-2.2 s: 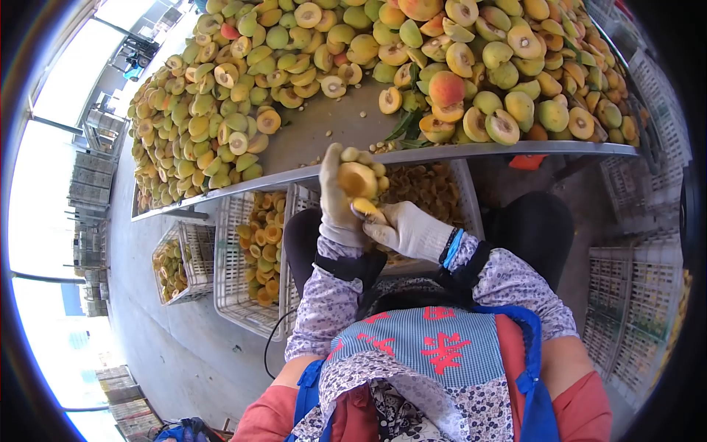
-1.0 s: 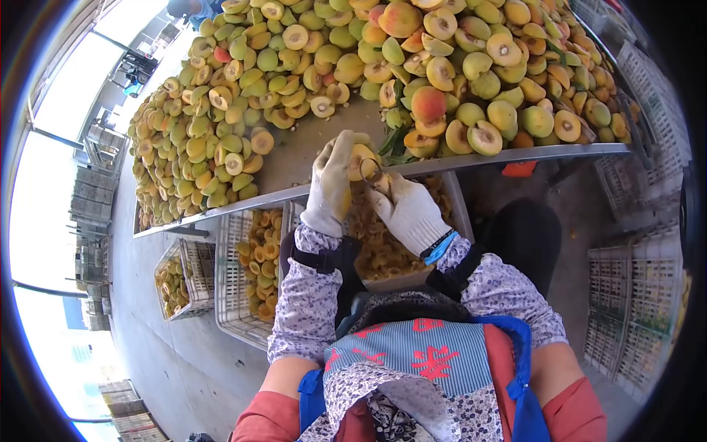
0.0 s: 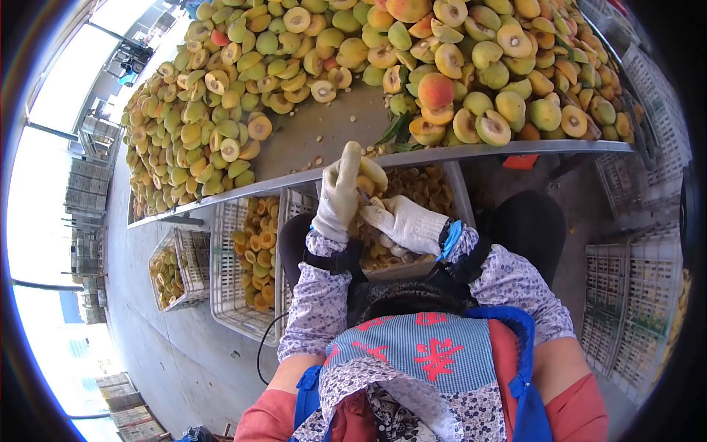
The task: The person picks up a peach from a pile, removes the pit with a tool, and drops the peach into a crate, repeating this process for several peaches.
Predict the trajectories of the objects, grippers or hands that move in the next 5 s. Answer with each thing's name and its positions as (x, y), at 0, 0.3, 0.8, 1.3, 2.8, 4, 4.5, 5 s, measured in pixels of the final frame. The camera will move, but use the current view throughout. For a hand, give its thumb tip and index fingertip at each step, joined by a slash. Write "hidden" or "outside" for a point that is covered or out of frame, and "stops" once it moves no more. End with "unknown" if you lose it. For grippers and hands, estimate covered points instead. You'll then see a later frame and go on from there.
metal pitting tool: (366, 200) (359, 198) (364, 220) (386, 223) (439, 178) (451, 119) (398, 152) (380, 178)
yellow peach half: (363, 185) (351, 186) (348, 184) hidden hidden hidden hidden hidden
yellow peach half: hidden hidden hidden hidden hidden hidden (392, 141) (380, 166)
left hand: (346, 143)/(377, 175) (328, 147)/(355, 171) (322, 146)/(338, 157) (247, 204)/(247, 204) (406, 121)/(393, 109) (421, 81)/(420, 75) (373, 117)/(391, 115) (355, 129)/(391, 151)
right hand: (363, 207)/(373, 234) (360, 206)/(372, 238) (367, 234)/(371, 229) (389, 235)/(396, 228) (439, 195)/(445, 189) (444, 133)/(455, 136) (395, 170)/(409, 169) (379, 184)/(383, 221)

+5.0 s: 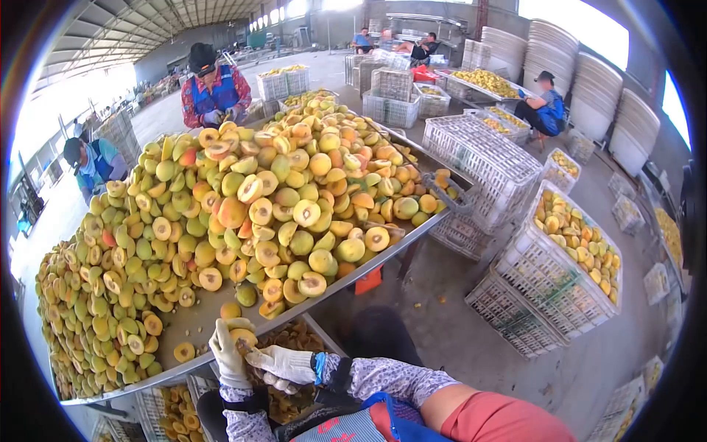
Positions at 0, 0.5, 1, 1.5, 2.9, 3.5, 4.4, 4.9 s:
metal pitting tool: (245, 347) (242, 365) (250, 364) (257, 364) (250, 348) (249, 353) (270, 369) (241, 358)
yellow peach half: (242, 339) (236, 358) hidden hidden hidden hidden hidden hidden
orange-yellow peach half: (230, 312) (230, 312) (230, 312) (226, 314) (247, 340) (244, 340) (171, 389) hidden
left hand: (218, 320)/(246, 328) (202, 343)/(222, 343) (149, 406)/(151, 400) (227, 309)/(215, 299) (222, 321)/(241, 330) (222, 318)/(241, 330) (152, 367)/(163, 371) (196, 337)/(187, 334)
right hand: (245, 351)/(261, 374) (245, 381)/(262, 390) (272, 386)/(274, 382) (259, 373)/(268, 364) (254, 358)/(258, 355) (246, 356)/(256, 376) (271, 376)/(277, 370) (248, 368)/(254, 358)

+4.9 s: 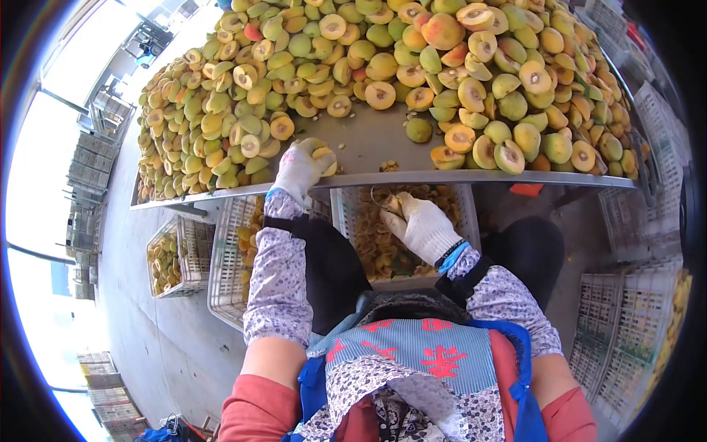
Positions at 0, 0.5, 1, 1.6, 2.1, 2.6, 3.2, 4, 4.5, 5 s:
metal pitting tool: (382, 200) (389, 186) (386, 199) (380, 205) (390, 232) (398, 215) (412, 161) (401, 188) (393, 204) (380, 210)
yellow peach half: (323, 161) (378, 178) (382, 187) (380, 196) (349, 193) hidden hidden hidden hidden hidden
large orange peach half: (380, 95) (380, 95) (380, 95) (380, 95) (380, 95) (380, 95) (394, 122) (400, 175) (390, 190) (381, 197)
left hand: (334, 155)/(323, 149) (361, 152)/(376, 153) (363, 157)/(384, 165) (364, 154)/(388, 177) (325, 157)/(343, 171) (326, 108)/(317, 103) (397, 111)/(394, 106) (389, 159)/(400, 155) (378, 152)/(400, 168) (374, 162)/(393, 184)
right hand: (385, 216)/(396, 207) (387, 201)/(398, 197) (381, 214)/(384, 215) (383, 209)/(387, 242) (387, 239)/(395, 243) (396, 226)/(411, 220) (407, 182)/(419, 178) (396, 203)/(408, 195) (387, 215)/(390, 220) (376, 219)/(381, 239)

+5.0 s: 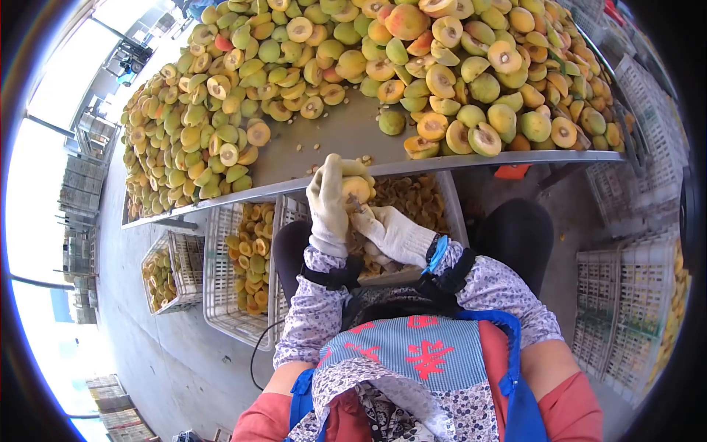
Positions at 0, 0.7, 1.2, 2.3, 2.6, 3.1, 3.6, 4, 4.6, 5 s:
metal pitting tool: (355, 204) (358, 213) (362, 214) (400, 195) (404, 164) (386, 173) (375, 190) (364, 202) (368, 206) (359, 215)
large orange peach half: (355, 191) (356, 198) (371, 199) hidden hidden hidden hidden hidden hidden hidden
green peach half: (391, 122) (391, 122) (391, 122) (399, 121) (372, 138) (378, 164) (367, 177) (361, 184) (370, 184) (346, 186)
left hand: (343, 157)/(365, 177) (335, 160)/(362, 178) (359, 158)/(377, 187) (402, 139)/(397, 116) (374, 124)/(380, 124) (351, 140)/(384, 145) (339, 143)/(374, 151) (347, 146)/(376, 168) (361, 146)/(383, 169) (319, 151)/(342, 166)
right hand: (351, 214)/(359, 233) (352, 225)/(360, 238) (357, 220)/(368, 250) (399, 205)/(413, 201) (398, 181)/(408, 179) (379, 190)/(385, 186) (371, 204)/(373, 204) (362, 215)/(364, 235) (360, 210)/(368, 232) (359, 232)/(369, 243)

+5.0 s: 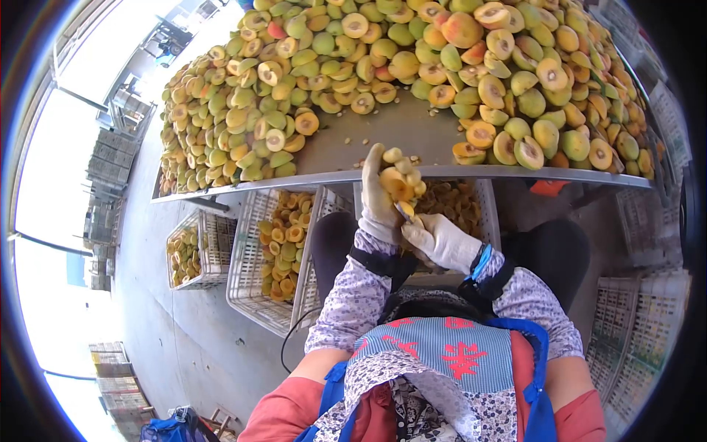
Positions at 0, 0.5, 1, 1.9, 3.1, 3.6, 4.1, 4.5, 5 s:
metal pitting tool: (405, 213) (422, 207) (401, 206) (417, 163) (400, 190) (395, 227) (386, 204) (404, 218) (407, 211)
yellow peach half: hidden hidden (330, 114) (409, 151) (403, 180) (369, 181) (383, 190) (379, 192) hidden
left hand: (374, 146)/(395, 163) (270, 150)/(245, 144) (350, 129)/(332, 118) (384, 138)/(412, 139) (392, 148)/(410, 167) (349, 151)/(362, 157) (358, 157)/(388, 171) (351, 159)/(380, 171) (335, 152)/(317, 158)
right hand: (404, 229)/(411, 241) (418, 214)/(431, 210) (397, 213)/(411, 210) (408, 179)/(413, 173) (399, 198)/(407, 231) (399, 238)/(404, 235) (385, 221)/(395, 221) (405, 227)/(413, 220) (405, 221)/(412, 214)

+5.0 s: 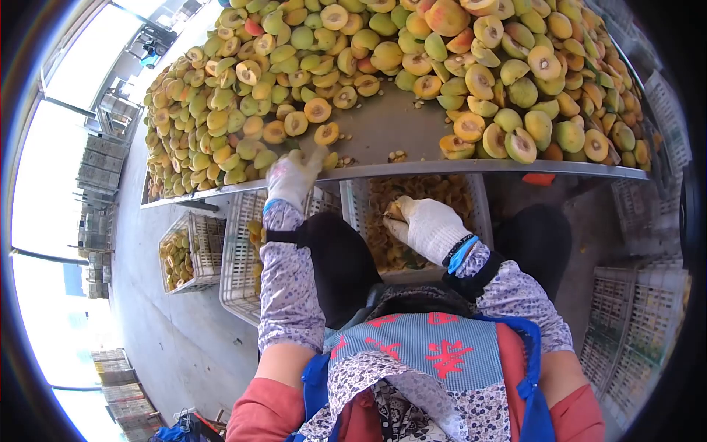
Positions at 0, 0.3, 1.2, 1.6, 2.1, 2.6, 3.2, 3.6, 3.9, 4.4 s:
metal pitting tool: (392, 211) (388, 178) (387, 191) (384, 199) (382, 199) (382, 204) (382, 209) (394, 206) (401, 204) (413, 159)
yellow-green peach half: (327, 160) (348, 147) (381, 179) (377, 182) (378, 186) (395, 187) (398, 204) (270, 207) hidden hidden
yellow-green peach half: (326, 134) (326, 134) (326, 134) (326, 134) (326, 134) (326, 134) (326, 134) (326, 134) (326, 134) (368, 145)
left hand: (317, 151)/(299, 158) (353, 143)/(343, 133) (352, 149)/(382, 161) (356, 152)/(385, 167) (364, 152)/(388, 169) (380, 154)/(393, 184) (368, 160)/(384, 190) (253, 183)/(257, 180) (294, 136)/(289, 134) (361, 121)/(375, 128)
right hand: (390, 221)/(398, 214) (387, 195)/(398, 190) (383, 206)/(386, 205) (378, 210)/(380, 216) (377, 209)/(379, 237) (383, 206)/(386, 241) (383, 218)/(387, 250) (411, 222)/(412, 218) (396, 212)/(404, 208) (404, 177)/(415, 171)

